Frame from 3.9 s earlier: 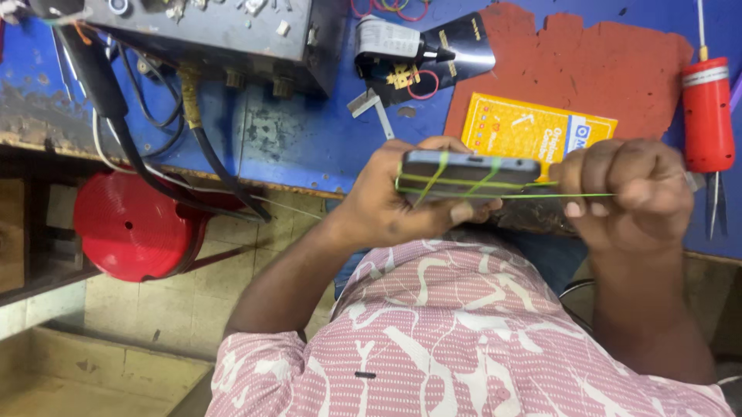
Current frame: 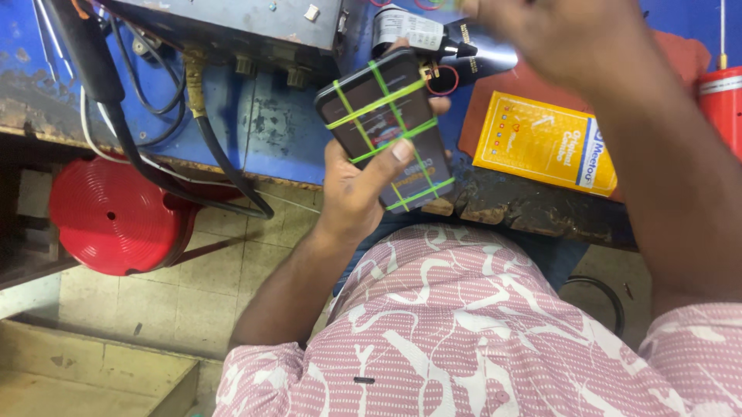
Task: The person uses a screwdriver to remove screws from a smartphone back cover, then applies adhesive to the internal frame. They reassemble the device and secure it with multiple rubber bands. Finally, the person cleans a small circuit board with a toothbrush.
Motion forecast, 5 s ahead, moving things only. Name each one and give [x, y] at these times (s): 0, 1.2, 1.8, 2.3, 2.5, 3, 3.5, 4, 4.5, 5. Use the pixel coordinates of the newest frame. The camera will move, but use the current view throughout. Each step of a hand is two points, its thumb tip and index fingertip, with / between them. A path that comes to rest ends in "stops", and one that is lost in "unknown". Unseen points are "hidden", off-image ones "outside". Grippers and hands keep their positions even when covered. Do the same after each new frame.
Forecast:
black smartphone: [385, 130] [472, 176] [494, 229] [402, 164] [406, 166] [414, 160] [467, 191] [437, 144] [489, 198] [449, 174]
yellow-green rubber band: [374, 104] hidden hidden [432, 220] [437, 222] [443, 224] [445, 213] [446, 203] hidden hidden
yellow-green rubber band: hidden [503, 197] [507, 169] [540, 181] [542, 178] [560, 134] [605, 99] [499, 171] [508, 183] [519, 196]
left hand: [406, 149]/[416, 99] [442, 178]/[461, 119] [459, 216]/[476, 158] [419, 181]/[450, 160] [417, 181]/[448, 165] [420, 174]/[454, 160] [482, 200]/[488, 160] [462, 183]/[475, 147] [458, 200]/[472, 150] [472, 212]/[484, 181]
right hand: [470, 42]/[472, 33] [499, 216]/[486, 201] [505, 205]/[516, 175] [691, 203]/[697, 209] [690, 213]/[706, 211] [724, 158]/[693, 138] [741, 109]/[655, 36] [591, 176]/[599, 165] [610, 228]/[549, 137] [618, 201]/[629, 212]

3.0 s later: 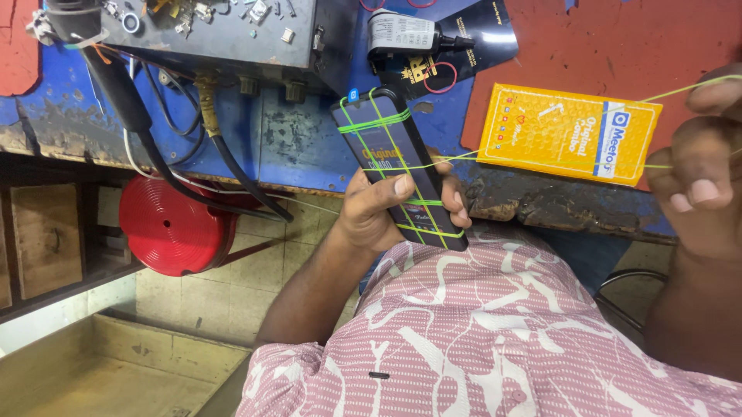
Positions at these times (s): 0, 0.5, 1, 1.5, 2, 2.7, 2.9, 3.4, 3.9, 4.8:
black smartphone: [399, 170] [451, 199] [420, 153] [475, 206] [427, 184] [491, 205] [464, 176] [449, 161] [447, 161] [453, 163]
yellow-green rubber band: [430, 232] [431, 222] [432, 211] hidden hidden hidden hidden [429, 232] [447, 233] [455, 232]
yellow-green rubber band: [568, 133] [585, 101] [494, 175] [504, 188] [513, 201] [477, 209] [447, 170] [445, 161] [449, 164] [456, 164]
left hand: [405, 184]/[440, 168] [468, 207]/[470, 168] [446, 191]/[459, 154] [446, 208]/[453, 158] [451, 221]/[463, 190] [447, 186]/[456, 149] [439, 185]/[446, 138] [391, 125]/[482, 148] [394, 138]/[485, 158] [410, 147]/[491, 163]
right hand: outside/[720, 130] [728, 106]/[636, 31] [590, 178]/[601, 166] [578, 238]/[518, 145] [613, 206]/[633, 216] [490, 261]/[480, 186] [450, 204]/[469, 149] [536, 152]/[543, 140] [518, 179]/[511, 171] [515, 174]/[515, 166]

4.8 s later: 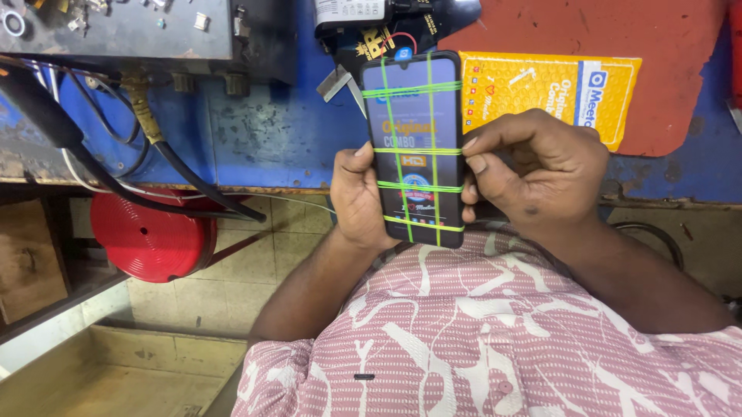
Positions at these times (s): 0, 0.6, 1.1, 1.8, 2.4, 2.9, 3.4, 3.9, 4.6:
black smartphone: [414, 149] [429, 146] [382, 122] [380, 125] [390, 127] [402, 124] [396, 123] [400, 126] [392, 126]
yellow-green rubber band: [423, 224] [428, 220] [405, 189] [403, 188] [402, 195] [416, 194] [413, 191] [402, 201] [407, 196]
yellow-green rubber band: [417, 151] [429, 154] [383, 116] [382, 116] [396, 124] [405, 128] [400, 123] [406, 127] [397, 125]
left hand: [365, 137]/[454, 145] [372, 156]/[446, 131] [309, 121]/[405, 102] [311, 122]/[400, 103] [327, 129]/[416, 106] [337, 127]/[418, 108] [327, 124]/[425, 109] [333, 131]/[429, 111] [323, 127]/[419, 109]
right hand: [478, 156]/[477, 147] [490, 139]/[504, 137] [452, 199]/[445, 183] [433, 218]/[418, 204] [423, 206]/[413, 179] [440, 175]/[425, 148] [447, 180]/[434, 156] [427, 204]/[405, 180] [461, 188]/[438, 172]

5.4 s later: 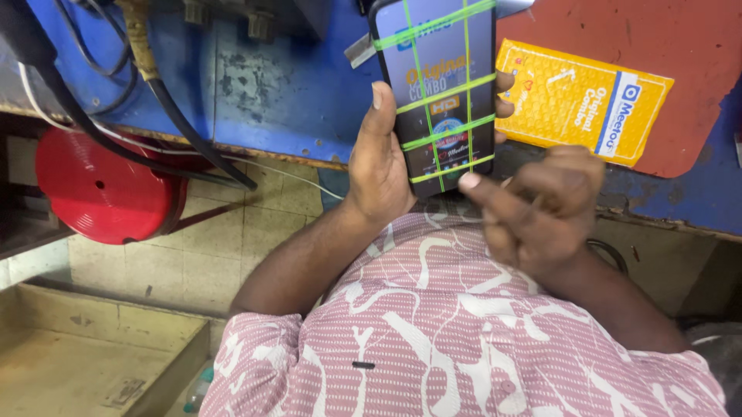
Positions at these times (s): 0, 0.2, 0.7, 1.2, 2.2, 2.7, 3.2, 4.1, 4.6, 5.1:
black smartphone: [441, 95] [440, 90] [444, 87] [453, 91] [514, 97] outside outside outside hidden hidden
yellow-green rubber band: [450, 169] [449, 170] [456, 166] [473, 162] [534, 167] [722, 172] outside hidden hidden hidden
yellow-green rubber band: [445, 94] [445, 94] [450, 85] [463, 88] [519, 109] outside outside hidden hidden hidden
left hand: [368, 83]/[472, 76] [367, 83]/[476, 72] [367, 74]/[480, 64] [382, 89]/[486, 69] [473, 145]/[523, 75] outside outside outside [567, 132]/[660, 35] [575, 114]/[648, 20]
right hand: [487, 194]/[468, 182] [515, 174]/[518, 166] [511, 174]/[537, 162] [466, 185]/[522, 151] [469, 201]/[592, 73] outside/[732, 61] outside outside outside outside

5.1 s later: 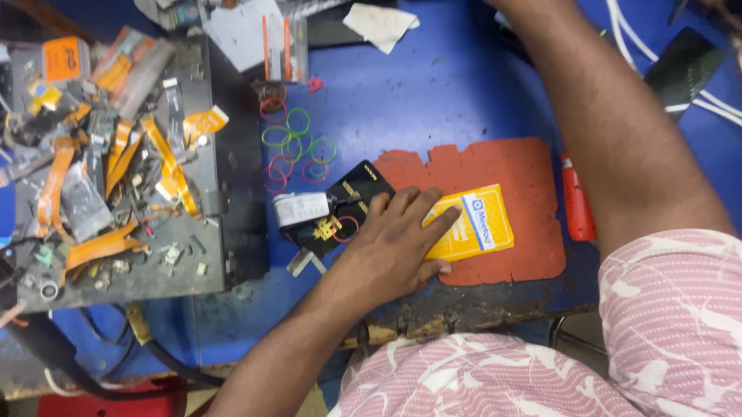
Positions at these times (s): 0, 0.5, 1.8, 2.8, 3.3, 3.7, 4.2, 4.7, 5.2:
small circuit board: hidden [482, 137] [435, 224] [448, 232] [378, 173] [384, 179] [401, 198] [452, 238] [454, 232]
purple toothbrush: hidden hidden hidden hidden [459, 280] [494, 175] [517, 188] [552, 141] [513, 190]
red bottle with needle tip: [577, 199] [577, 199] [577, 199] [577, 199] [577, 199] [577, 199] [555, 176] [560, 133] hidden
left hand: [444, 272]/[453, 208] [383, 210]/[396, 190] [428, 260]/[428, 204] [448, 256]/[437, 209] [394, 181]/[360, 157] [396, 191]/[369, 161] [415, 218]/[391, 182] [455, 263]/[445, 223] [447, 253]/[444, 224]
right hand: [487, 21]/[487, 13] [495, 166]/[486, 157] [546, 182]/[557, 156] unknown

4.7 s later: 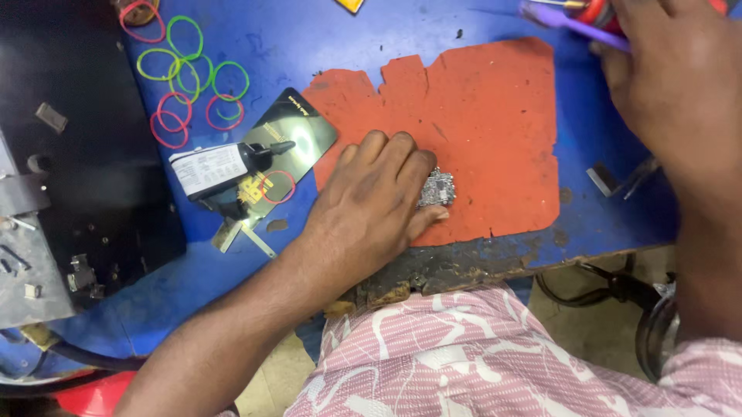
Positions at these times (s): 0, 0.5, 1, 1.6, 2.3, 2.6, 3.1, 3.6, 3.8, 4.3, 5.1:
small circuit board: [435, 188] [437, 180] [442, 176] [438, 173] [443, 176] [445, 173] [443, 181] [437, 184] stops
purple toothbrush: [580, 28] [519, 109] [474, 170] [469, 168] [478, 160] [477, 164] [499, 152] [501, 150] [475, 167] [479, 152] [488, 148]
left hand: [441, 218]/[425, 169] [430, 206]/[424, 170] [420, 208]/[415, 161] [409, 206]/[412, 159] [405, 184]/[415, 166] [400, 181]/[412, 166] [397, 182]/[415, 167] [394, 179]/[403, 182] [383, 179]/[394, 175] [356, 161]/[382, 150] [374, 174]/[395, 158]
right hand: [604, 54]/[614, 0] [639, 79]/[659, 41] [517, 149]/[504, 133] [553, 156]/[524, 143] [542, 151]/[516, 135] [544, 160]/[519, 139] [539, 156]/[514, 136] [551, 157]/[522, 143] [547, 164]/[517, 154] [559, 155]/[524, 137] [552, 134]/[525, 123]

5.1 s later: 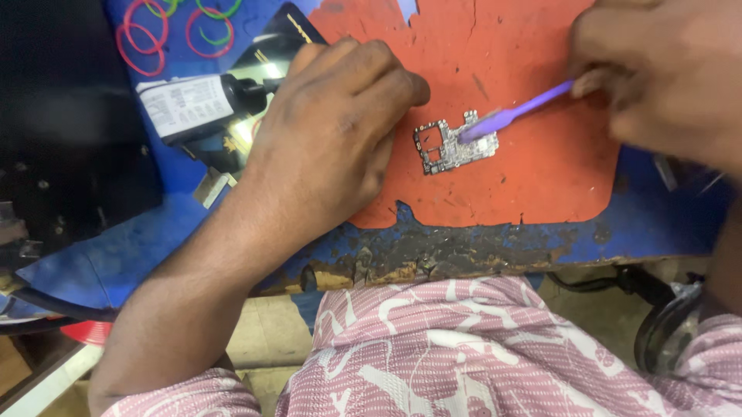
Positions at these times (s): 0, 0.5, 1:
small circuit board: [457, 144] [461, 126] [453, 129]
purple toothbrush: [524, 109] [485, 123] [458, 129]
left hand: [379, 125]/[408, 105] [429, 165]/[428, 113] [420, 172]/[429, 110]
right hand: [609, 99]/[579, 79] [569, 99]/[560, 90] [531, 122]/[515, 101]

